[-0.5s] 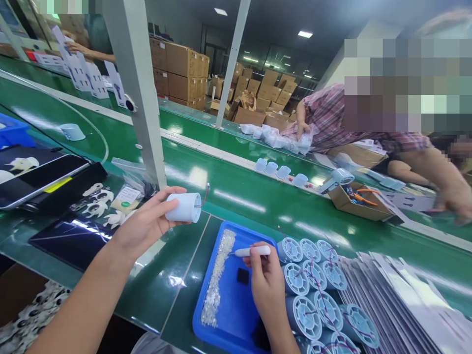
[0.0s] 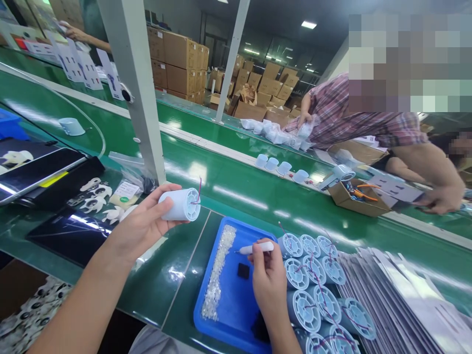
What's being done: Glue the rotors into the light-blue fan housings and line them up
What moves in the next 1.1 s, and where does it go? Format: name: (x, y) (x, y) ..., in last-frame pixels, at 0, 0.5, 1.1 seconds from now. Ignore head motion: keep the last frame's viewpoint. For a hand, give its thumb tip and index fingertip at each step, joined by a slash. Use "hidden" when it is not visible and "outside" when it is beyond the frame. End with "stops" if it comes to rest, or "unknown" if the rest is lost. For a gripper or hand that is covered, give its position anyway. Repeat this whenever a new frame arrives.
small white glue bottle: (256, 248) (257, 245) (269, 241)
left hand: (176, 196)/(181, 188) (163, 188)/(173, 182) (162, 193)/(168, 187)
right hand: (257, 244)/(254, 246) (256, 242)/(254, 244) (264, 239)/(264, 241)

